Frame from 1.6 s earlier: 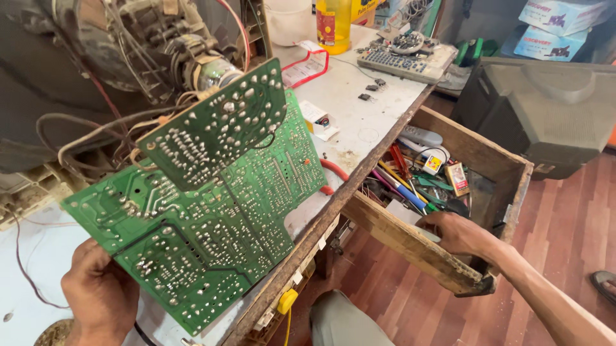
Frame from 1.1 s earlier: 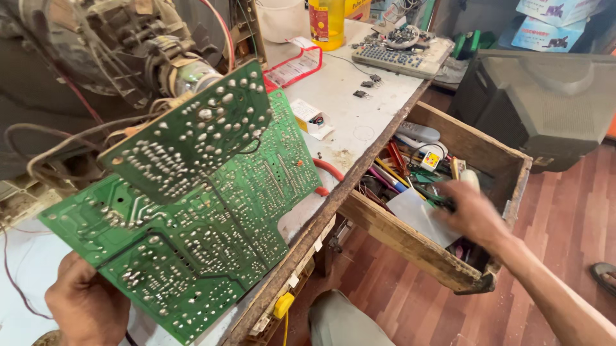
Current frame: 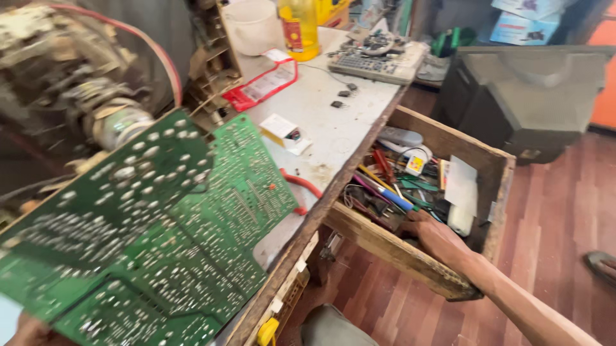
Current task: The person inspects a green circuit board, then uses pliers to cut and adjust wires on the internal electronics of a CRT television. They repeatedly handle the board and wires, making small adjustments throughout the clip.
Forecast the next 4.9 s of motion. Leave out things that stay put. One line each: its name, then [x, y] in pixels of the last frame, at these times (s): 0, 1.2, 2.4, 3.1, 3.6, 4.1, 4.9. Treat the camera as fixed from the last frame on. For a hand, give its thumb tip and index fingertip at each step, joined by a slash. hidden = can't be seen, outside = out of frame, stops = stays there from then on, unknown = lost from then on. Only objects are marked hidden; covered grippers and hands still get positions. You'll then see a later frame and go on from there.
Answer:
large green circuit board: [164, 252] [217, 241] [215, 234] [213, 239] [214, 237] [211, 237] [208, 236]
black-handled cutting pliers: hidden [344, 298] [328, 337] [292, 294] [272, 291] [281, 325] [279, 287]
left hand: [118, 275]/[121, 256] [114, 268]/[141, 258] [121, 266]/[145, 264] [122, 264]/[150, 264] [126, 258]/[147, 270] [125, 259]/[141, 275] [126, 259]/[145, 272]
right hand: [417, 240]/[403, 233] [360, 304]/[344, 273] [355, 335]/[320, 342] [303, 316]/[300, 267] [285, 307]/[276, 271] [289, 324]/[274, 336] [309, 295]/[282, 265]

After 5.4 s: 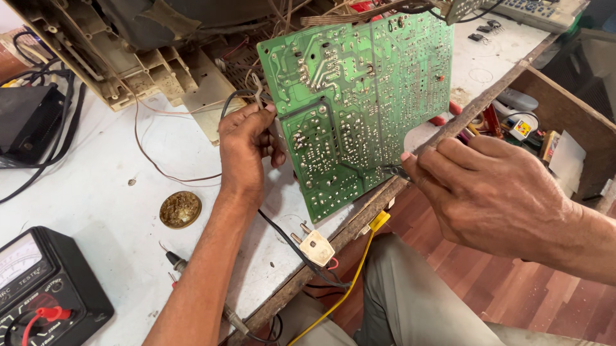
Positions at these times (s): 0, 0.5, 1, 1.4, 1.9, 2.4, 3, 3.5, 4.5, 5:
black-handled cutting pliers: [400, 173] [418, 193] [417, 200] [415, 198] [410, 196] [411, 196] [409, 196] [409, 195] [419, 209] [409, 204]
right hand: [440, 193]/[417, 158] [434, 208]/[422, 207] [428, 186]/[442, 219] [413, 183]/[426, 216] [406, 175]/[407, 206] [408, 176]/[421, 211] [402, 177]/[415, 214] [406, 175]/[411, 211] [434, 213]/[431, 213] [407, 219]/[420, 198]

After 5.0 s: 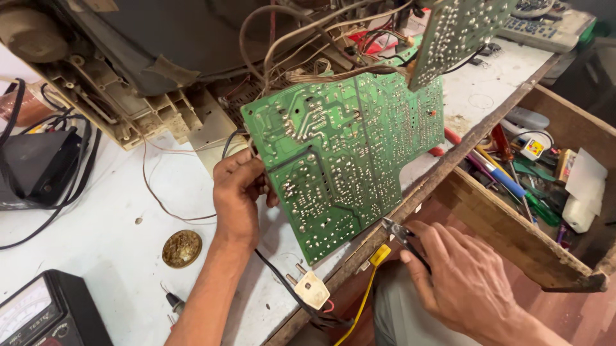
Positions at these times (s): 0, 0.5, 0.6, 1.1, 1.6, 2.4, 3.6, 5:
black-handled cutting pliers: [406, 239] [398, 238] [397, 237] [394, 234] stops
right hand: [405, 256]/[417, 233] [392, 245]/[403, 228] [392, 245]/[404, 226] [391, 243]/[403, 226] [389, 241]/[401, 228] [388, 240]/[398, 231] [393, 239]/[405, 227] [389, 241]/[401, 227]

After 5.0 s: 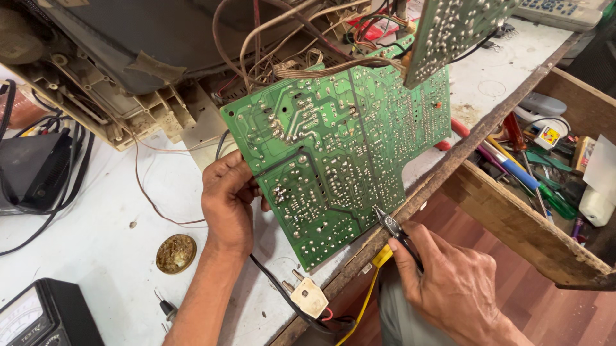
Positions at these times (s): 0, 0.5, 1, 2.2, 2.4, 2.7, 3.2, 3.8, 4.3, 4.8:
black-handled cutting pliers: [398, 233] [406, 233] [403, 231] [405, 231] [405, 231] [404, 231] [403, 230] [401, 229] [403, 231] [429, 226]
right hand: [391, 243]/[404, 228] [401, 242]/[415, 228] [398, 240]/[412, 225] [400, 243]/[415, 226] [399, 241]/[413, 224] [398, 240]/[413, 223] [398, 239]/[413, 224] [398, 240]/[413, 225] [398, 240]/[410, 224] [420, 234]/[430, 226]

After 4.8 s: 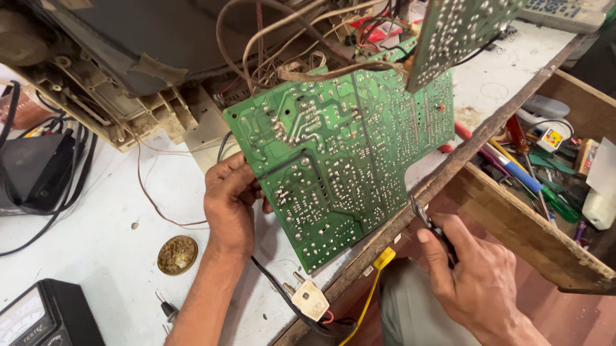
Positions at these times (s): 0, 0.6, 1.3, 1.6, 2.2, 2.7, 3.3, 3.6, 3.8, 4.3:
black-handled cutting pliers: [430, 227] [421, 253] [418, 259] [409, 221] [402, 219] [402, 221] [396, 232] [393, 238] [396, 233] [388, 228]
right hand: [421, 234]/[432, 226] [413, 264]/[420, 236] [412, 266]/[421, 233] [401, 230]/[421, 206] [395, 230]/[411, 203] [400, 231]/[412, 214] [392, 242]/[405, 213] [389, 244]/[402, 220] [392, 241]/[408, 217] [383, 237]/[400, 215]

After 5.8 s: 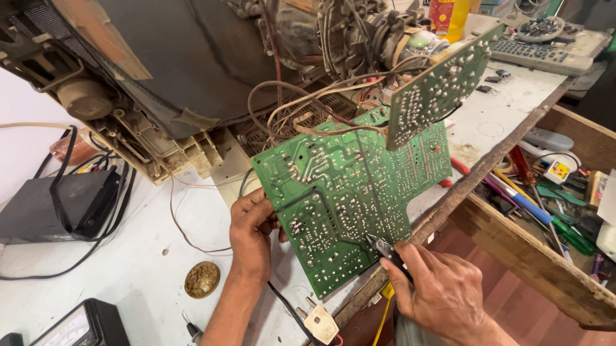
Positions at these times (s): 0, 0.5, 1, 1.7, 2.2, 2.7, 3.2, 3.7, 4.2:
black-handled cutting pliers: [390, 254] [393, 250] [390, 252] [390, 250] [510, 129] [453, 124] [446, 131] stops
right hand: [385, 262]/[400, 250] [392, 260]/[399, 239] [375, 256]/[400, 249] [377, 254]/[407, 254] [510, 138]/[510, 161] [438, 123]/[446, 117] [437, 131]/[432, 119] [437, 128]/[437, 121] [438, 136]/[436, 128]

